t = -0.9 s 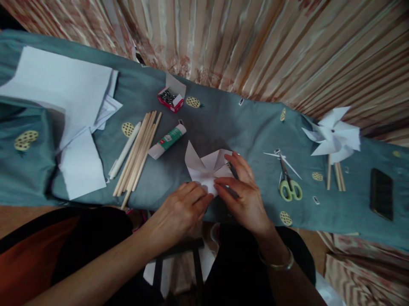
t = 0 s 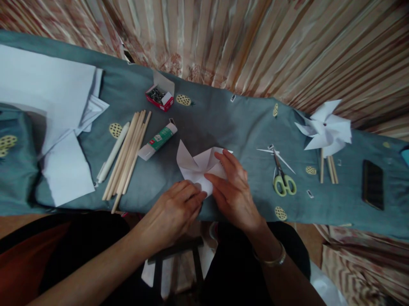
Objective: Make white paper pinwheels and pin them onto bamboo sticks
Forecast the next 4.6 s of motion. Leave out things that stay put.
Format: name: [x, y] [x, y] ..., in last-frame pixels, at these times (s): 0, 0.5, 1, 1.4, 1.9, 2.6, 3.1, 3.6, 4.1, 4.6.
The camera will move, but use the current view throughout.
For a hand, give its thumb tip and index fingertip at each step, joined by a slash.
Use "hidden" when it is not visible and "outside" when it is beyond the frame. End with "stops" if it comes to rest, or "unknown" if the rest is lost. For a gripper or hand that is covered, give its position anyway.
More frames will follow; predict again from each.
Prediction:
right hand: [217, 184]/[203, 179] [215, 183]/[201, 178] [209, 184]/[196, 177] [218, 185]/[203, 174] [216, 184]/[203, 176] [220, 182]/[205, 171] [210, 182]/[197, 173] [216, 181]/[202, 174] [222, 180]/[207, 169] [213, 181]/[198, 174]

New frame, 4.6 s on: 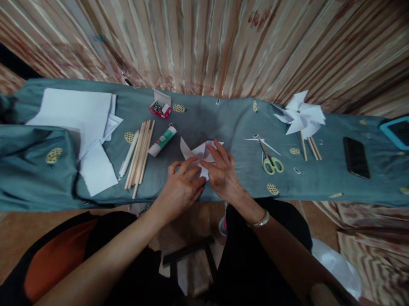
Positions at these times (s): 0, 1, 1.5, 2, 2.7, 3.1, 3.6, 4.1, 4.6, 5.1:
white paper pinwheel: [200, 160] [210, 155] [206, 163] [205, 156] [55, 97] [25, 96] [31, 95] [36, 98] [28, 102] [81, 109]
small metal thumbtack: hidden hidden hidden hidden hidden hidden hidden hidden [152, 103] [194, 138]
left hand: [202, 184]/[206, 181] [185, 170]/[172, 147] [206, 175]/[198, 163] [204, 161]/[196, 150] [79, 109]/[54, 103] [50, 105]/[29, 102] [51, 105]/[26, 96] [53, 107]/[30, 99] [47, 109]/[27, 102] [90, 120]/[73, 111]
right hand: [210, 168]/[198, 164] [224, 161]/[231, 139] [225, 167]/[233, 137] [222, 166]/[229, 137] [208, 144]/[207, 141] [162, 106]/[157, 108] [160, 108]/[158, 109] unknown

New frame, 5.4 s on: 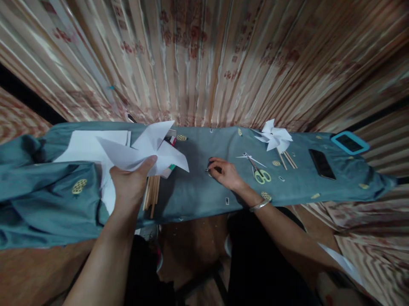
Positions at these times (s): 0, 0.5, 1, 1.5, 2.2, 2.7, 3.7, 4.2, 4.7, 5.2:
white paper pinwheel: [151, 153] [167, 150] [170, 151] [179, 152] [178, 153] [184, 155] [214, 159] [225, 167] stops
small metal thumbtack: [208, 170] [206, 169] [212, 170] [218, 163] [207, 178] [210, 176] [232, 174] stops
left hand: [156, 156]/[144, 152] [172, 153]/[161, 151] [174, 154]/[162, 148] [181, 156]/[171, 153] [180, 157]/[169, 152] [187, 158]/[177, 154] [217, 163]/[210, 159] [229, 168]/[220, 164] [228, 171]/[219, 165] [227, 171]/[220, 169]
right hand: [212, 169]/[208, 171] [208, 170]/[205, 168] [212, 170]/[210, 173] [220, 163]/[216, 164] [208, 180]/[206, 181] [212, 176]/[210, 177] [234, 174]/[231, 175] [231, 172]/[231, 173] [231, 175]/[231, 173] [230, 175]/[231, 174]

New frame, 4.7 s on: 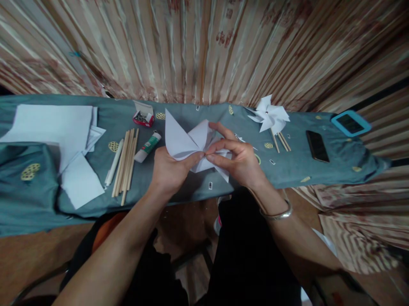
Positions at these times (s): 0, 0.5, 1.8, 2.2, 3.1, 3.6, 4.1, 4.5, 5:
right hand: [206, 157]/[206, 155] [205, 158]/[206, 157] [209, 154]/[210, 156] [209, 155]/[208, 158] [210, 155]/[208, 157] [207, 154]/[207, 154] [204, 156]/[203, 155] [203, 155]/[205, 151] [201, 157]/[207, 140]

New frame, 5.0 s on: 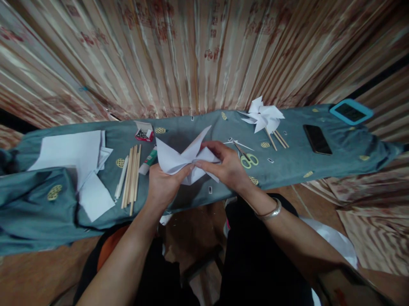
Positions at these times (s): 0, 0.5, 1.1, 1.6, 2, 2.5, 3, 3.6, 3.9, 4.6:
white paper pinwheel: [190, 161] [191, 165] [189, 166] [191, 163] [192, 164] [193, 163] [193, 163] [192, 168] [186, 172] [198, 161]
left hand: [194, 165]/[183, 160] [195, 168]/[186, 164] [195, 167]/[187, 164] [195, 167]/[185, 163] [194, 168]/[186, 164] [193, 167]/[186, 164] [195, 167]/[187, 164] [193, 172]/[187, 167] [190, 178]/[186, 169] [138, 164]/[140, 167]
right hand: [194, 165]/[199, 149] [195, 168]/[196, 164] [193, 168]/[196, 164] [195, 168]/[196, 165] [194, 169]/[195, 165] [195, 168]/[194, 164] [195, 168]/[194, 163] [193, 174]/[192, 169] [191, 175]/[188, 168] [203, 166]/[201, 161]

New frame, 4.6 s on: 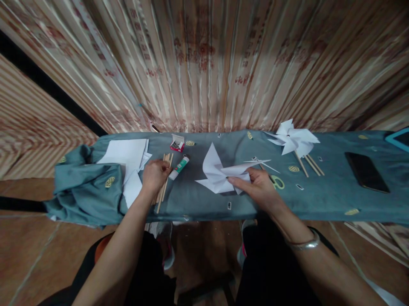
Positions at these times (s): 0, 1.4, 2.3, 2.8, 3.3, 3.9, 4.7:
white paper pinwheel: [223, 174] [223, 198] [224, 195] [225, 199] [225, 202] [227, 199] [227, 199]
bamboo stick: [161, 180] [206, 183] [217, 190] [220, 189] [219, 191] [221, 190] [222, 188]
left hand: [169, 168]/[170, 171] [214, 183]/[210, 184] [217, 196]/[216, 198] [221, 192]/[221, 196] [220, 196]/[219, 197] [220, 195]/[221, 198] [222, 198]/[217, 200]
right hand: [228, 180]/[226, 175] [232, 195]/[229, 192] [236, 191]/[234, 187] [235, 193]/[233, 190] [235, 196]/[233, 192] [236, 194]/[234, 192] [238, 192]/[236, 191]

